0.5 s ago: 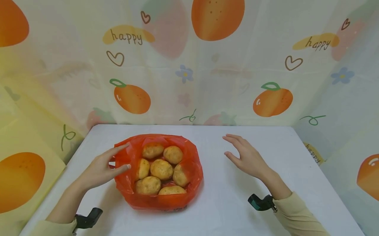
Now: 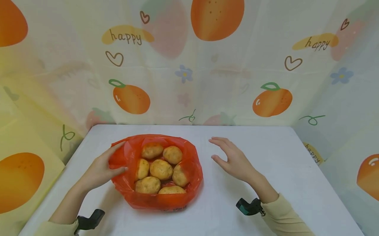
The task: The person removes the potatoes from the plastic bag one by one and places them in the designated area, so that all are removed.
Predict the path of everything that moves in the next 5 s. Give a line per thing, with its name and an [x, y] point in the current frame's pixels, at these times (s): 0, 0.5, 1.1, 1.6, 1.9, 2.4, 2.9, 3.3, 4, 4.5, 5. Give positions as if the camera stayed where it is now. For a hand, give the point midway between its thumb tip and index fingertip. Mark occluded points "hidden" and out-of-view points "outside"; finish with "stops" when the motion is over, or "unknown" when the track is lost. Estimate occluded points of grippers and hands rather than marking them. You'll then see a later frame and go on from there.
small brownish potato: [181, 174] [181, 174] [181, 174] [181, 174] [181, 174] [181, 174] [181, 174] [182, 172] [183, 172] [183, 171] [186, 167]
right hand: [207, 149] [192, 156] [171, 167] [175, 166] [177, 166] [180, 166] [179, 168] [180, 168] [180, 170] [180, 169] [183, 164]

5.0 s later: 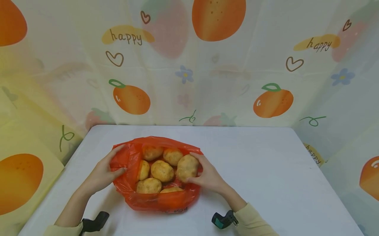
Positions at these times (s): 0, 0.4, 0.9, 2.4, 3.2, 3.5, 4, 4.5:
small brownish potato: [187, 168] [192, 163] [203, 154] [217, 142] [220, 141] stops
right hand: [184, 165] [189, 161] [201, 152] [214, 139] [218, 137] stops

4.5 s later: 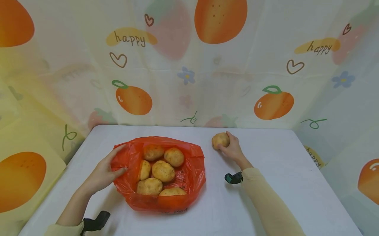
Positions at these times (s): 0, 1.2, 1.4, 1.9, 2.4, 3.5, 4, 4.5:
right hand: [219, 138] [222, 138] [222, 139] [220, 138] [209, 141] [174, 166] [169, 176] [168, 185]

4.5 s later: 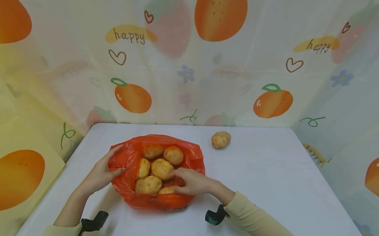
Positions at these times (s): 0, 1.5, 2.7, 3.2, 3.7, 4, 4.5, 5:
large oval yellow potato: [171, 192] [171, 193] [172, 191] [173, 188] [176, 182] [178, 181] [185, 172] [197, 161]
right hand: [168, 183] [165, 192] [167, 189] [168, 187] [169, 179] [170, 178] [178, 169] [192, 157]

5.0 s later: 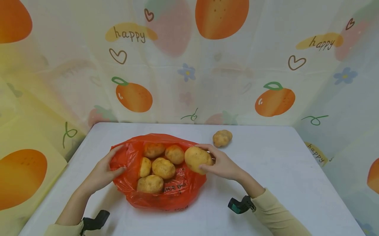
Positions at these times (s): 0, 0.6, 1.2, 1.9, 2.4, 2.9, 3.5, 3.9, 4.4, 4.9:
large oval yellow potato: [198, 160] [217, 150] [231, 146] [241, 143] [244, 142] [244, 142] [243, 141] stops
right hand: [194, 156] [213, 146] [226, 141] [238, 138] [241, 137] [242, 136] unknown

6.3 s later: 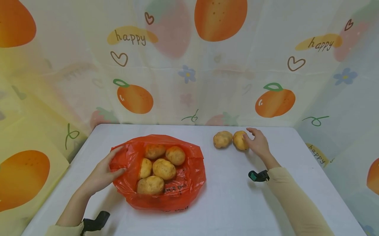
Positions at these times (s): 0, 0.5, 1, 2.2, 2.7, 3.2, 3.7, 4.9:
right hand: [242, 132] [234, 131] [223, 131] [191, 138] [179, 144] [171, 150] [173, 150] [176, 149]

